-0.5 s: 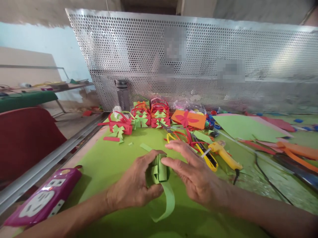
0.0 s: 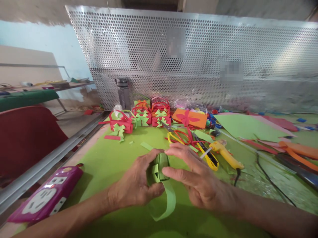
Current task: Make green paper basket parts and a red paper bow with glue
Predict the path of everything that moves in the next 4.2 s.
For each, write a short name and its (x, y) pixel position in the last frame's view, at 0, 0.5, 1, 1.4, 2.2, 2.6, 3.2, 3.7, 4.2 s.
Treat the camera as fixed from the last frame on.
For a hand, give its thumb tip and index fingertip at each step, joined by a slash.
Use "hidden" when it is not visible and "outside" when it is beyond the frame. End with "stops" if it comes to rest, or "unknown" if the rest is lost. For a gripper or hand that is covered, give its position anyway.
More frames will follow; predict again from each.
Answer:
green paper basket with handle: (160, 172) (161, 172) (163, 174) (163, 175) (161, 172) (159, 168) (148, 160) (163, 152) (169, 144)
left hand: (159, 182)/(167, 159) (159, 184)/(167, 161) (159, 186)/(170, 160) (160, 187)/(170, 161) (159, 184)/(167, 161) (161, 178)/(166, 157) (144, 140)/(157, 147) (148, 144)/(163, 149) (154, 150)/(160, 154)
right hand: (181, 178)/(164, 174) (181, 180)/(165, 180) (179, 170)/(164, 162) (179, 171)/(164, 165) (184, 179)/(167, 181) (178, 177)/(165, 168) (158, 205)/(160, 162) (168, 167)/(163, 149) (168, 158)/(165, 148)

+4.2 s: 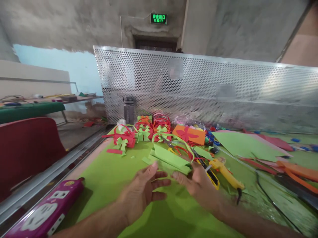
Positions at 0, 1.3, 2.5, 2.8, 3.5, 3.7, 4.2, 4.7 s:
green paper basket with handle: (171, 159) (166, 164) (165, 164) (165, 167) (165, 169) stops
left hand: (158, 164)/(163, 170) (154, 162)/(156, 159) (155, 166)/(155, 159) (155, 167)/(152, 161) (161, 173)/(156, 166) (161, 174)/(156, 167) (162, 172)/(158, 166) (165, 170)/(161, 165)
right hand: (171, 172)/(168, 163) (175, 177)/(168, 161) (172, 186)/(174, 153) (179, 170)/(178, 152) (173, 172)/(176, 174) (176, 172)/(178, 176) (180, 174)/(180, 180) (175, 175)/(176, 177)

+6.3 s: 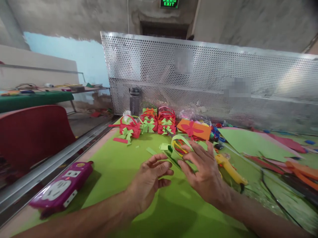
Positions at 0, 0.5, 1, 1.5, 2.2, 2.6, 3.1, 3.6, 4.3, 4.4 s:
green paper basket with handle: (176, 155) (179, 156) (175, 160) (173, 154) (174, 153) (174, 155) (167, 167) (166, 164) (168, 166) (168, 166)
left hand: (171, 163)/(166, 158) (173, 166)/(167, 165) (175, 170)/(171, 166) (172, 168)/(169, 169) (169, 164)/(174, 169) (167, 161)/(166, 160) (171, 160)/(174, 164) (167, 160)/(170, 158) (168, 168)/(170, 166) (169, 168)/(169, 165)
right hand: (181, 160)/(184, 163) (181, 165)/(184, 170) (188, 167)/(185, 167) (174, 168)/(180, 151) (180, 164)/(180, 150) (182, 166)/(180, 151) (177, 176)/(171, 159) (174, 176)/(177, 172) (179, 178)/(176, 182) (177, 178)/(172, 180)

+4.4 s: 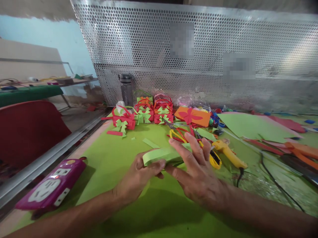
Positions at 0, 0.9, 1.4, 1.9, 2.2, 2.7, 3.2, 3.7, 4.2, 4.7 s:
green paper basket with handle: (164, 157) (163, 150) (164, 152) (164, 153) (165, 154) (166, 154) (166, 154) (160, 156) (163, 161) (164, 164)
left hand: (164, 160)/(165, 155) (156, 151)/(160, 146) (159, 155)/(162, 153) (156, 157)/(156, 161) (160, 157)/(161, 148) (162, 158)/(161, 150) (165, 161)/(165, 151) (158, 148)/(157, 149) (159, 153)/(162, 155) (160, 155)/(162, 152)
right hand: (174, 169)/(169, 171) (182, 153)/(186, 129) (182, 156)/(176, 143) (179, 149)/(176, 142) (179, 153)/(177, 144) (179, 157)/(175, 144) (178, 159)/(174, 145) (176, 150)/(179, 135) (174, 165)/(170, 147) (174, 168)/(168, 151)

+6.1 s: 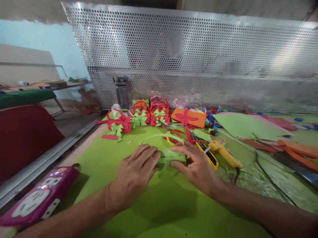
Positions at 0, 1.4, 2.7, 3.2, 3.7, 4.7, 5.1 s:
green paper basket with handle: (163, 157) (161, 165) (161, 161) (160, 156) (160, 159) (161, 157) (158, 161)
left hand: (157, 167)/(162, 154) (165, 177)/(164, 154) (163, 170)/(163, 148) (160, 168)/(160, 142) (165, 173)/(163, 144) (152, 160)/(162, 147) (167, 177)/(162, 147)
right hand: (171, 163)/(169, 151) (170, 179)/(164, 152) (169, 177)/(169, 142) (175, 163)/(178, 165) (175, 167)/(181, 173) (175, 165)/(182, 170) (172, 168)/(176, 175)

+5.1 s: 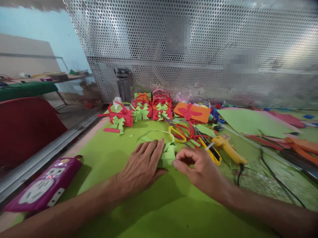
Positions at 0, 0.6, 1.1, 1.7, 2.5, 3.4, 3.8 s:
green paper basket with handle: (160, 155) (159, 155) (159, 155) (163, 156) (166, 149) (165, 151) (165, 153)
left hand: (169, 171)/(165, 141) (169, 170)/(164, 138) (170, 170)/(163, 140) (161, 159)/(175, 149) (157, 146)/(164, 145) (163, 154)/(161, 151) (164, 156)/(164, 153)
right hand: (174, 163)/(179, 169) (176, 158)/(181, 165) (172, 168)/(172, 139) (170, 153)/(170, 154) (179, 147)/(176, 142) (180, 153)/(173, 148) (178, 155)/(176, 152)

